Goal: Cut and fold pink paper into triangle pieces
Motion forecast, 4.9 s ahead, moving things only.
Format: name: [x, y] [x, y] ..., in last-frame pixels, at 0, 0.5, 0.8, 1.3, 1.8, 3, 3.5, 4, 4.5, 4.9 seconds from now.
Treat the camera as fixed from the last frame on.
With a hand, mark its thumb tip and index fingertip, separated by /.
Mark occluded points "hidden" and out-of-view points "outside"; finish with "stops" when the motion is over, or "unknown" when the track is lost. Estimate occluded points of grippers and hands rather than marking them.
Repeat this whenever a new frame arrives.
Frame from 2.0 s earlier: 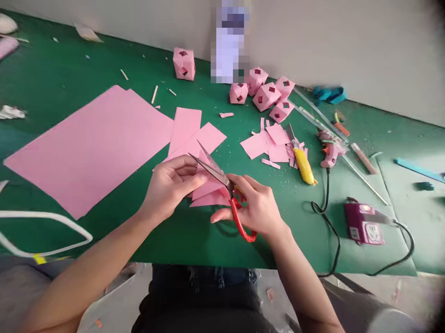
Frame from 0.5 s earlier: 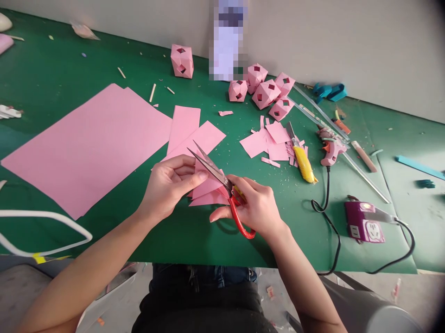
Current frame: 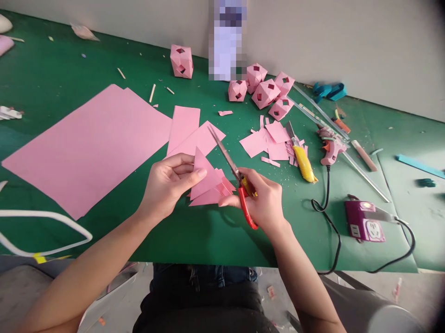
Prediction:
scissors with red and yellow handles: [241, 180] [272, 159] [270, 159] [275, 162] stops
folded pink paper triangle: [204, 173] [206, 175] [212, 178] [216, 189] hidden hidden hidden hidden hidden hidden
stack of pink paper triangles: [214, 192] [214, 192] [214, 192] [215, 192] [216, 191] [220, 175] [220, 174] [221, 170] stops
pink paper strip: [196, 144] [196, 144] [196, 144] [196, 144] [196, 144] [195, 146] [190, 138] [192, 135] [182, 144] [231, 185]
left hand: [208, 173]/[203, 166] [208, 172]/[200, 159] [215, 179]/[209, 160] [207, 180]/[210, 158] [212, 202]/[224, 167] [193, 163]/[188, 143] [186, 157]/[181, 131] [184, 145]/[171, 128] [184, 144]/[192, 137] [224, 187]/[215, 153]
right hand: [216, 199]/[233, 176] [268, 166]/[278, 151] [263, 165]/[263, 148] [231, 194]/[230, 196] [218, 200]/[223, 178] [224, 182]/[231, 153] [225, 180]/[231, 154] unknown

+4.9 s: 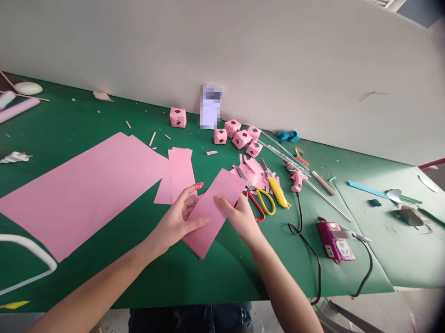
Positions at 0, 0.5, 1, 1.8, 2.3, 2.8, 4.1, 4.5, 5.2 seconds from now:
pink paper strip: [214, 213] [209, 214] [196, 223] [194, 241] [194, 236] [193, 235] [195, 240] stops
left hand: [211, 216]/[203, 186] [210, 205]/[205, 208] [202, 196]/[206, 205] [208, 220]/[191, 235] [205, 217]/[188, 231] [206, 217]/[192, 231] [208, 225]/[193, 237] [207, 227]/[192, 238] [208, 221]/[188, 229]
right hand: [215, 194]/[213, 198] [226, 193]/[230, 173] [203, 212]/[200, 188] [211, 218]/[208, 204] [208, 209]/[210, 212] [213, 199]/[215, 207] [220, 197]/[223, 206] [225, 196]/[218, 204] [223, 195]/[221, 200]

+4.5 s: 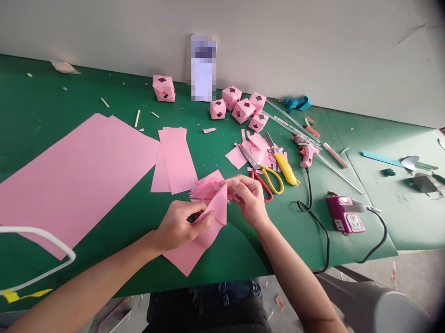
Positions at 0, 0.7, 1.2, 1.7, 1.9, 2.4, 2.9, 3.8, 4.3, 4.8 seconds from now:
pink paper strip: [198, 235] [198, 233] [199, 228] [200, 237] [199, 238] [203, 234] [206, 229] [205, 226] stops
left hand: [212, 214]/[196, 226] [212, 207]/[191, 218] [212, 201]/[199, 214] [206, 192]/[199, 182] [204, 189]/[197, 180] [201, 189]/[190, 174] [202, 186]/[192, 171] [203, 188]/[192, 167] [203, 187]/[191, 166] [198, 187]/[185, 163]
right hand: [229, 179]/[222, 189] [226, 178]/[224, 184] [219, 181]/[224, 196] [203, 196]/[206, 207] [202, 196]/[204, 205] [201, 197]/[202, 207] [203, 195]/[205, 204] [203, 193]/[204, 199] [205, 194]/[207, 200] [208, 194]/[213, 200]

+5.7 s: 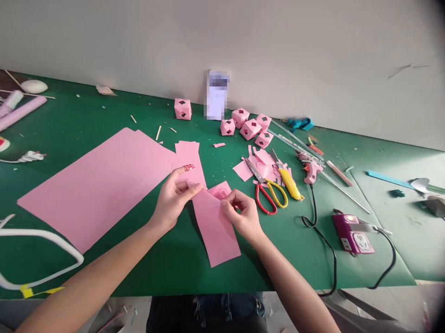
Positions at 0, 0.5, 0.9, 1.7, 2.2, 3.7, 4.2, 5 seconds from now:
pink paper strip: [214, 226] [214, 226] [209, 226] [210, 227] [210, 228] [205, 213] stops
left hand: [204, 184]/[194, 167] [199, 180]/[187, 164] [194, 175]/[181, 159] [192, 173]/[176, 155] [220, 216]/[219, 188] [210, 197]/[198, 176] [210, 197]/[199, 179] [210, 196]/[199, 179]
right hand: [220, 202]/[226, 210] [220, 202]/[226, 210] [217, 202]/[224, 212] [218, 201]/[225, 211] [217, 198]/[220, 206] [219, 198]/[218, 198] stops

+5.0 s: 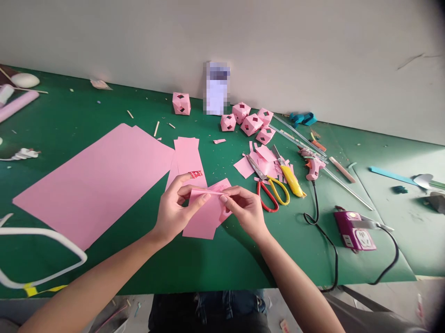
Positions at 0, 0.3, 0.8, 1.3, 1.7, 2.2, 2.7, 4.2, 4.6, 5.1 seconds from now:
pink paper strip: [204, 214] [203, 216] [206, 220] [207, 220] [206, 222] [210, 221] [209, 222] [206, 226] [205, 229] [208, 230]
left hand: [211, 194]/[199, 177] [213, 197]/[201, 176] [215, 200]/[204, 178] [215, 199]/[202, 180] [215, 201]/[204, 180] [207, 194]/[197, 178] [211, 199]/[202, 181] [213, 199]/[203, 181] [213, 201]/[207, 182] [213, 199]/[200, 180]
right hand: [220, 197]/[220, 198] [222, 195]/[222, 199] [219, 197]/[220, 201] [217, 199]/[220, 202] [216, 201]/[220, 203] [221, 196]/[223, 198] [219, 196]/[221, 199] [217, 202]/[220, 205] [215, 203]/[218, 207] [214, 203]/[215, 204]

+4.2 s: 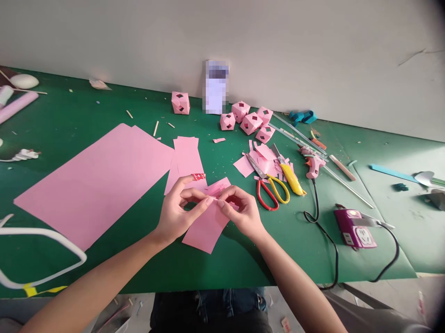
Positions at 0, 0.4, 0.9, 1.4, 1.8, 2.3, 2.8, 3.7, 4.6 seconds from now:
pink paper strip: [207, 225] [206, 228] [209, 229] [208, 224] [209, 221] [203, 212] [197, 205] [199, 193] [188, 181]
yellow utility knife: [290, 175] [290, 175] [290, 175] [290, 175] [290, 175] [287, 171] [270, 164] [233, 180] [227, 201]
left hand: [213, 198]/[203, 180] [213, 200]/[207, 181] [213, 198]/[200, 179] [212, 195]/[200, 175] [214, 194]/[203, 173] [204, 184]/[196, 170] [193, 177]/[185, 169] [206, 188]/[196, 168] [180, 167]/[172, 162]
right hand: [217, 201]/[220, 204] [215, 202]/[218, 205] [214, 202]/[215, 203] [215, 197]/[215, 200] [223, 193]/[221, 196] [283, 175]/[290, 173] [260, 176]/[248, 173] [221, 193]/[224, 206] [224, 206]/[225, 195]

